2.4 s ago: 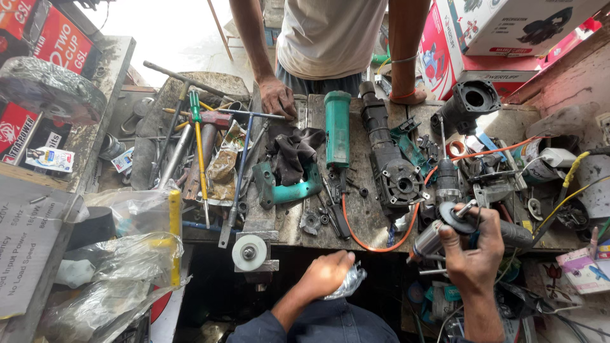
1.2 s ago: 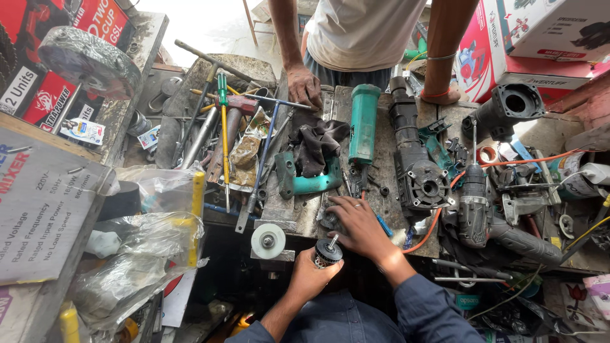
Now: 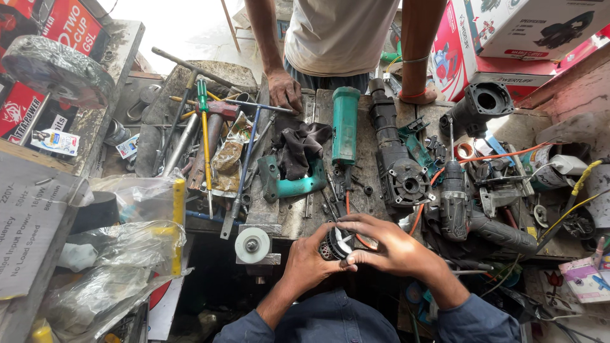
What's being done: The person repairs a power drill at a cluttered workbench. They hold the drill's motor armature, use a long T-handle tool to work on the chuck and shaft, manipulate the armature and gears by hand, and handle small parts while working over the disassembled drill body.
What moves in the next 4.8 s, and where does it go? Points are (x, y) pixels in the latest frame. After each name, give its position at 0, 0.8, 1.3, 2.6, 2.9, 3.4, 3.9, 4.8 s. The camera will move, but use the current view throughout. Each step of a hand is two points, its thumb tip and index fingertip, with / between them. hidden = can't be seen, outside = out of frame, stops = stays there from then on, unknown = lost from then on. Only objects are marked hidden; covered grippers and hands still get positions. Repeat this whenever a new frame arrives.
motor armature with black fan: (333, 247) (331, 260) (316, 259) (324, 263) (328, 264) (329, 262) (331, 263) (316, 256)
silver bearing retainer plate: (341, 241) (337, 255) (323, 254) (334, 260) (338, 262) (339, 260) (341, 263) (326, 252)
small pinion gear: hidden hidden (352, 213) (348, 248) (347, 257) (345, 256) (346, 258) (328, 246)
left hand: (356, 269)/(339, 227) (355, 272)/(334, 233) (337, 266)/(320, 236) (345, 276)/(328, 246) (346, 278)/(329, 246) (348, 279)/(327, 238) (349, 281)/(332, 240) (338, 265)/(314, 232)
right hand: (351, 260)/(340, 222) (346, 275)/(338, 241) (343, 212)/(345, 203) (352, 257)/(345, 243) (346, 263)/(341, 250) (346, 264)/(341, 249) (347, 264)/(347, 251) (334, 218)/(332, 206)

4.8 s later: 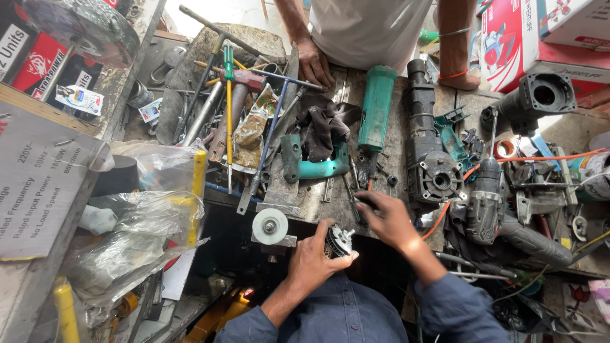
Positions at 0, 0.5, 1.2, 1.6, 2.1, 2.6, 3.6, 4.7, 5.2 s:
motor armature with black fan: (334, 244) (346, 242) (355, 253) (361, 257) (372, 278) (373, 275) (344, 241) (331, 255) (353, 265)
silver bearing retainer plate: (341, 239) (355, 239) (363, 251) (372, 256) (384, 279) (388, 278) (352, 239) (339, 254) (364, 265)
small pinion gear: (347, 235) (363, 235) (371, 249) (382, 255) (391, 279) (394, 275) (357, 232) (343, 251) (372, 261)
blue T-handle socket wrench: (274, 121) (274, 121) (274, 121) (274, 121) (274, 121) (274, 121) (274, 121) (280, 115) (392, 172)
left hand: (356, 257)/(333, 220) (366, 261)/(348, 217) (372, 274)/(358, 225) (380, 282)/(364, 233) (385, 310)/(374, 251) (379, 299)/(383, 250) (367, 258)/(351, 224) (352, 277)/(338, 232) (370, 287)/(370, 262)
right hand: (356, 207)/(355, 194) (383, 242)/(378, 226) (377, 254)/(378, 245) (395, 264)/(399, 248) (410, 293)/(408, 277) (397, 275)/(407, 293) (416, 190)/(414, 185) (290, 67)/(297, 67) unknown

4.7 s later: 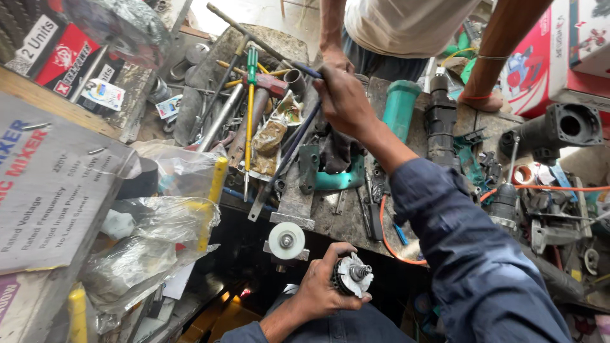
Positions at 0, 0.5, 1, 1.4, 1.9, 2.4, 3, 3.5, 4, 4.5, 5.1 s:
motor armature with black fan: (347, 275) (369, 287) (392, 309) (382, 318) (381, 325) (390, 323) (381, 280) (383, 279) (380, 266) (377, 264) (376, 251)
silver bearing retainer plate: (355, 275) (380, 289) (405, 315) (400, 318) (401, 326) (408, 328) (391, 280) (393, 278) (388, 266) (385, 263) (382, 249)
small pinion gear: (359, 272) (389, 286) (416, 314) (412, 314) (413, 324) (420, 328) (400, 278) (402, 278) (396, 262) (393, 260) (389, 244)
blue T-handle socket wrench: (303, 126) (417, 196) (593, 305) (583, 303) (581, 308) (575, 308) (545, 282) (580, 280) (539, 241) (534, 240) (528, 216)
left hand: (368, 301)/(355, 252) (386, 313)/(386, 285) (408, 338)/(415, 312) (403, 328)/(405, 319) (403, 335)/(403, 332) outside/(407, 334) (391, 305)/(388, 248) (403, 304)/(391, 254) (399, 289)/(386, 247) (398, 286)/(384, 244) (397, 269)/(382, 232)

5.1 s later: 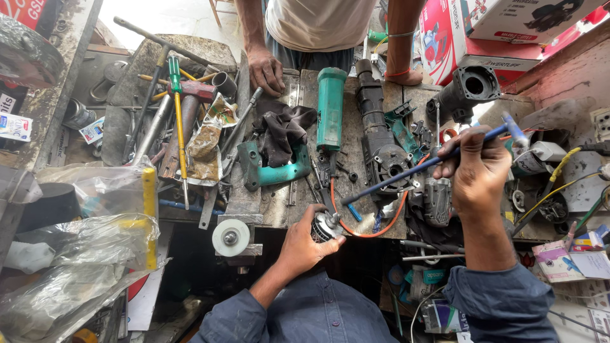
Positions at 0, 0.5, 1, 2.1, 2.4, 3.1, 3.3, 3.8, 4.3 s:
small pinion gear: (333, 220) (321, 220) (322, 221) (324, 214) (322, 216) stops
blue T-handle socket wrench: (429, 164) (395, 166) (403, 174) (396, 176) (433, 167) (444, 151) (440, 151) (439, 149) (443, 161)
right hand: (477, 135)/(459, 145) (398, 161)/(394, 164) (404, 167)/(401, 169) (401, 172)/(400, 173) (480, 155)/(463, 162) (501, 133)/(479, 144) (490, 133)/(471, 144) (498, 128)/(474, 140) (519, 139)/(496, 144)

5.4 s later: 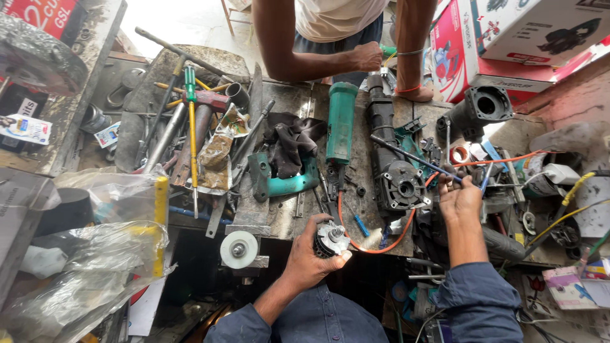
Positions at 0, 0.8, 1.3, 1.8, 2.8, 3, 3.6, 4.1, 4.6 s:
motor armature with black fan: (329, 241) (325, 237) (207, 266) (182, 323) (194, 243) (193, 247) (199, 227) (197, 236) (220, 180)
silver bearing retainer plate: (334, 238) (329, 233) (209, 265) (183, 323) (194, 240) (194, 244) (200, 222) (198, 232) (221, 178)
small pinion gear: (336, 233) (331, 228) (207, 256) (183, 318) (194, 236) (193, 239) (201, 218) (198, 228) (220, 174)
blue T-handle socket wrench: (429, 165) (418, 167) (400, 163) (416, 170) stops
yellow-handled T socket wrench: (254, 131) (254, 131) (254, 131) (249, 142) (242, 159) (247, 169) (259, 178) (293, 164) (365, 131)
left hand: (350, 259)/(332, 220) (338, 258)/(324, 211) (237, 280)/(189, 232) (201, 338)/(175, 280) (206, 256)/(182, 222) (206, 259)/(184, 228) (210, 234)/(197, 204) (211, 244)/(191, 213) (245, 197)/(212, 161)
right hand: (474, 172)/(461, 169) (456, 189)/(438, 186) (412, 178)/(413, 179) (247, 135)/(240, 124) (250, 149)/(275, 134) (258, 161)/(283, 145) (272, 165)/(294, 152) (308, 163)/(314, 171) (336, 171)/(336, 154)

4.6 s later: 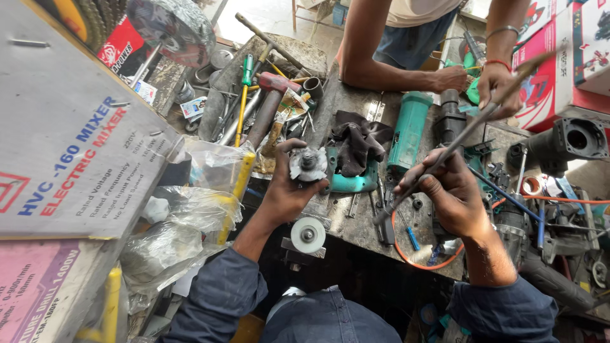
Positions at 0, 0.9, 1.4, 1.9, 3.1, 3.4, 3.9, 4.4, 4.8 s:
motor armature with black fan: (308, 166) (318, 173) (322, 168) hidden hidden hidden hidden hidden hidden
silver bearing retainer plate: (309, 164) (321, 172) hidden hidden hidden hidden hidden hidden hidden
blue T-handle socket wrench: (505, 195) (505, 195) (505, 195) (505, 195) (495, 186) (484, 182) (565, 121) (520, 174) (509, 189)
yellow-handled T socket wrench: (457, 143) (383, 77) (354, 76) (330, 61) (302, 49) (343, 48) (363, 98) (339, 73) (368, 90)
left hand: (327, 186)/(305, 147) (334, 188)/(326, 155) (332, 174)/(337, 146) (342, 145)/(337, 164) (343, 137)/(333, 162) (351, 138)/(347, 147) (356, 142)/(351, 152) (347, 141)/(346, 151) (360, 143)/(359, 145)
right hand: (425, 178)/(429, 161) (345, 128)/(347, 113) (332, 136)/(332, 119) (436, 153)/(444, 116) (544, 219)/(550, 211) (518, 212)/(530, 195) (594, 174)/(586, 159) (554, 215)/(555, 201) (538, 218)/(542, 203)

